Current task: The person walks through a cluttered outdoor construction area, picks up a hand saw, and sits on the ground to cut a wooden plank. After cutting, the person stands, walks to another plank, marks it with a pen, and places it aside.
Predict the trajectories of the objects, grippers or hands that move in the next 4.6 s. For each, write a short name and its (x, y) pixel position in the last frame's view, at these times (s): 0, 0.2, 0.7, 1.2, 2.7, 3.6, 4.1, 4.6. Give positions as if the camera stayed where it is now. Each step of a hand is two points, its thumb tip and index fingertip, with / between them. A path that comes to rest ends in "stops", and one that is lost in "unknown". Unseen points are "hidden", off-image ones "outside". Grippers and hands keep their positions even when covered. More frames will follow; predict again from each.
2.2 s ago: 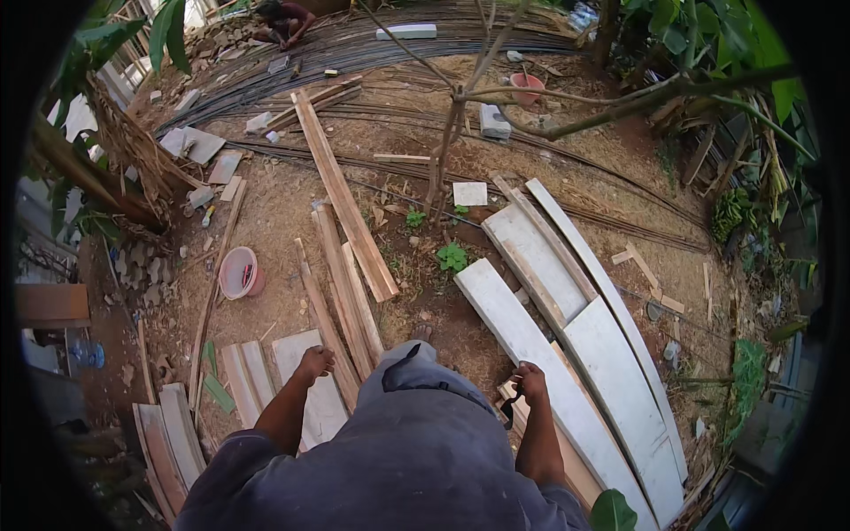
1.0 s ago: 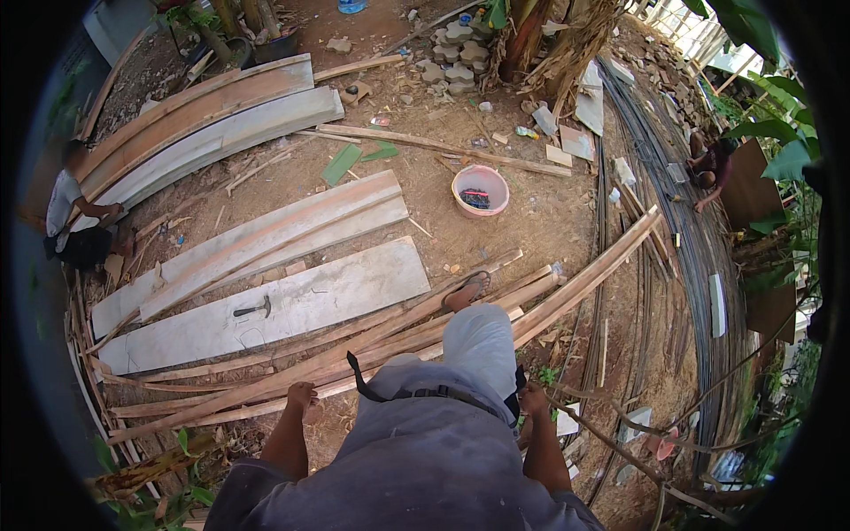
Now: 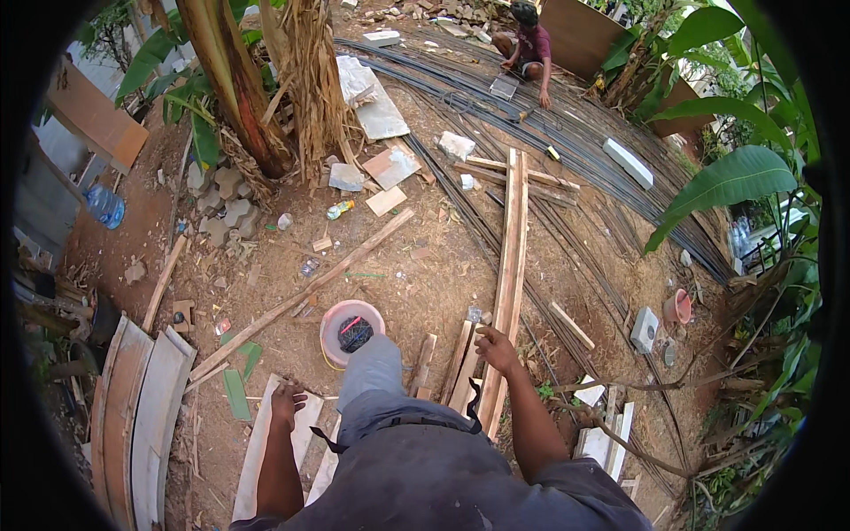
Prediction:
left hand: (291, 383)/(296, 383) (318, 393)/(320, 398) (324, 222)/(322, 226) (398, 167)/(394, 173) (537, 152)/(534, 156) (627, 186)/(627, 188) (685, 232)/(681, 233) (674, 240)/(671, 240)
right hand: (478, 343)/(477, 334) (496, 376)/(494, 375) (495, 352)/(493, 353) (490, 331)/(487, 334) (577, 272)/(571, 278) (623, 285)/(620, 290) (656, 301)/(650, 305) (689, 325)/(683, 330)

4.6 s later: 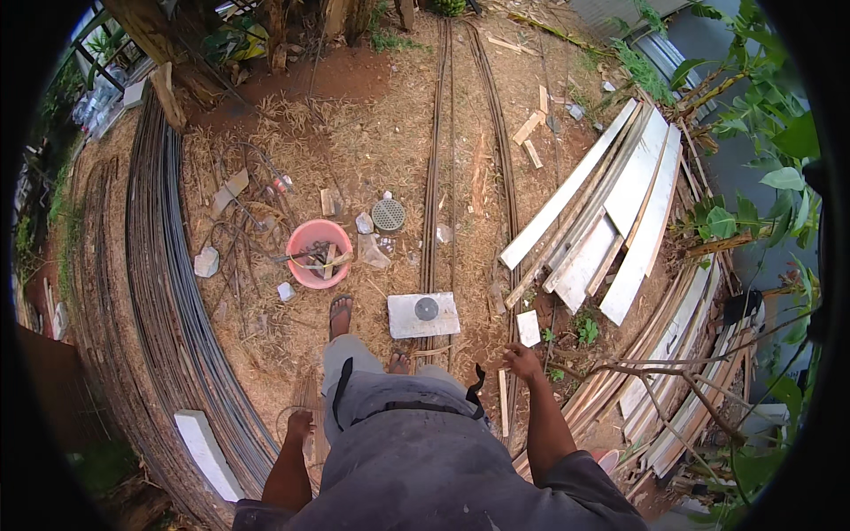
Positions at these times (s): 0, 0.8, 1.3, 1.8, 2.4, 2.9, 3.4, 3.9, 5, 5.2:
left hand: (307, 411)/(310, 413) (311, 246)/(312, 248) (355, 184)/(356, 188) (388, 80)/(388, 81) (438, 59)/(434, 62) (471, 37)/(470, 39) (532, 28)/(530, 31) (518, 26)/(516, 28) (577, 33)/(574, 34) (581, 35)/(579, 37)
right hand: (504, 352)/(504, 348) (488, 335)/(487, 339) (526, 244)/(525, 244) (505, 182)/(504, 186) (529, 135)/(527, 138) (561, 103)/(560, 107) (529, 97)/(527, 99) (589, 89)/(589, 92) (598, 75)/(597, 77) (619, 72)/(618, 74)

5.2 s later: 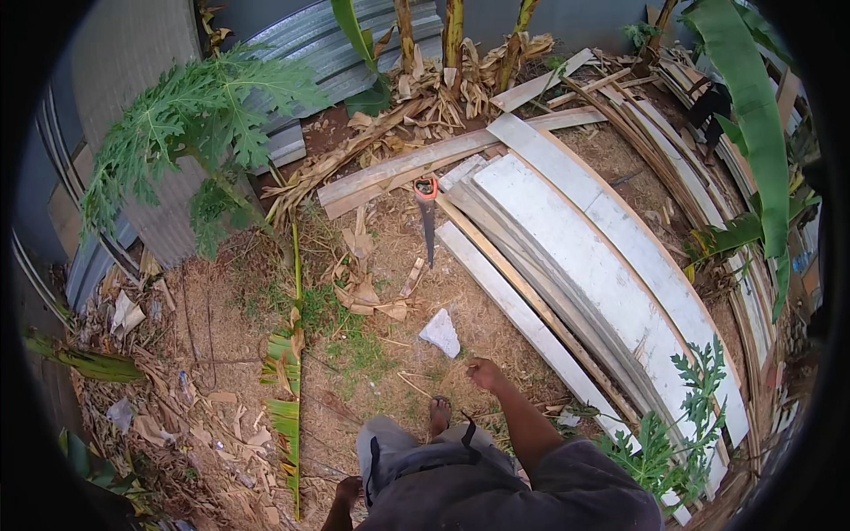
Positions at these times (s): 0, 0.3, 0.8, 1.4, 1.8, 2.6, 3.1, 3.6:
hand saw with orange handle: (428, 216) (428, 216) (428, 216) (428, 216) (427, 212) (412, 224) (462, 213) (519, 315)
left hand: (364, 484)/(366, 479) (336, 404)/(337, 404) (342, 247)/(342, 252) (403, 187)/(403, 188) (418, 181)/(419, 181) (407, 193)/(414, 194) (467, 191)/(471, 196) (483, 232)/(498, 245)
right hand: (467, 374)/(465, 365) (483, 348)/(484, 346) (481, 364)/(481, 368) (493, 310)/(491, 315) (423, 330)/(416, 342) (473, 268)/(476, 283) (454, 214)/(448, 221) (511, 303)/(507, 303)

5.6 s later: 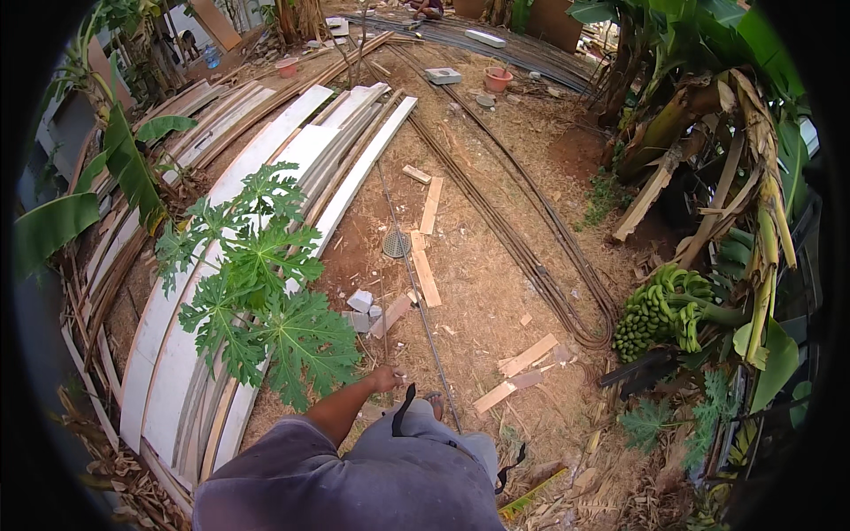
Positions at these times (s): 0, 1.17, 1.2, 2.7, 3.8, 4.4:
hand saw with orange handle: hidden (575, 212) (575, 213) (557, 131) hidden (534, 63)
left hand: (402, 385)/(401, 379) (436, 286)/(436, 285) (433, 278)/(434, 276) (459, 107)/(457, 111) (465, 73)/(462, 76) (464, 64)/(462, 67)
right hand: (491, 507)/(492, 507) (571, 219)/(573, 221) (571, 220)/(573, 222) (554, 135)/(556, 136) (537, 82)/(539, 83) (534, 63)/(536, 64)

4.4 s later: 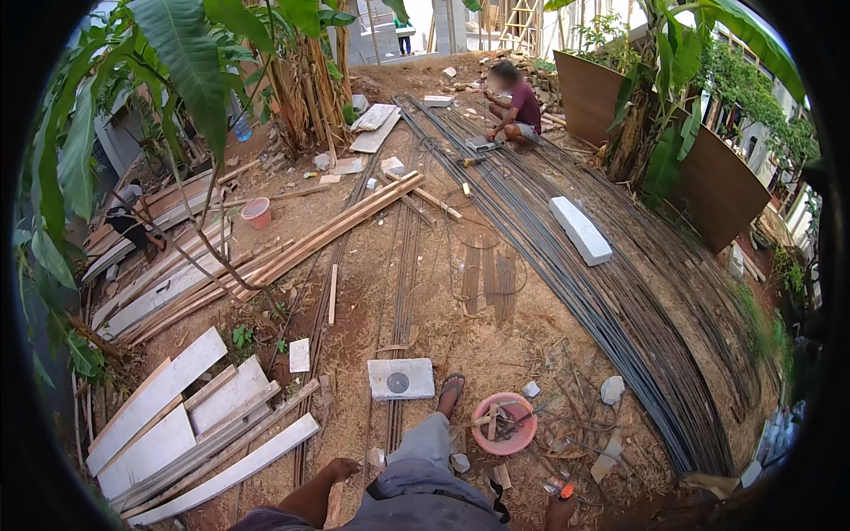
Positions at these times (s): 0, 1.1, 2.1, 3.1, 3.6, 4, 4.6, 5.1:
hand saw with orange handle: (560, 489) (553, 327) (541, 265) (435, 180) (382, 139) (357, 131) (314, 135) (272, 136)
left hand: (360, 470)/(361, 466) (367, 334)/(370, 334) (373, 289)/(375, 296) (321, 229)/(323, 233) (316, 210)/(316, 217) (307, 205)/(307, 211) (248, 185)/(248, 191) (263, 216)/(267, 216)
right hand: (554, 494)/(561, 493) (541, 334)/(548, 338) (536, 273)/(537, 271) (424, 184)/(428, 185) (375, 139)/(381, 139) (354, 131)/(359, 132) (312, 135)/(318, 135) (275, 130)/(277, 132)

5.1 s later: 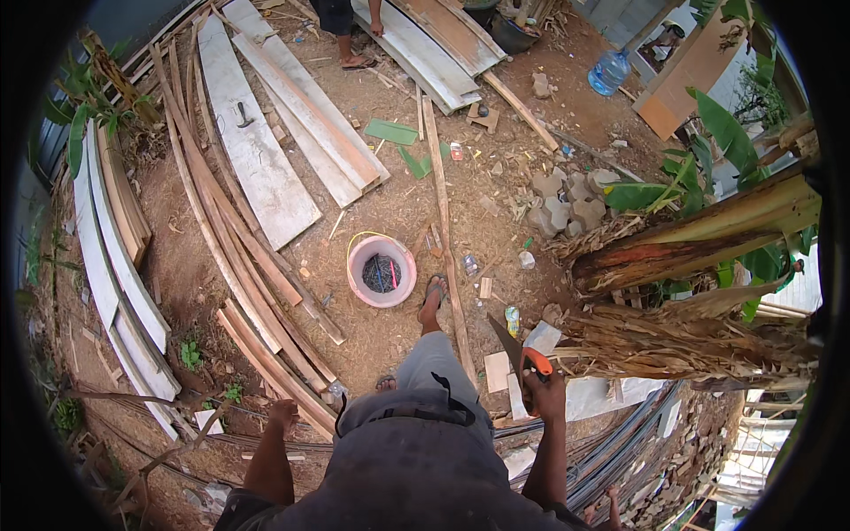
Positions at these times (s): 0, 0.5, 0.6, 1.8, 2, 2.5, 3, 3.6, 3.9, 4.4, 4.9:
hand saw with orange handle: (517, 353) (510, 161) (508, 140) outside outside outside outside outside outside outside (215, 12)
left hand: (289, 399)/(297, 401) (353, 310)/(352, 307) (358, 291)/(355, 290) (311, 105)/(309, 115) (311, 80)/(309, 90) (322, 70)/(325, 76) (218, 30)/(215, 38) (228, 22)/(224, 30) (231, 20)/(228, 27) (242, 2)/(240, 9) (262, 32)/(266, 37)
right hand: (527, 373)/(532, 362) (536, 183)/(537, 175) (537, 162)/(538, 156) outside outside outside outside outside outside outside (233, 9)/(225, 13)

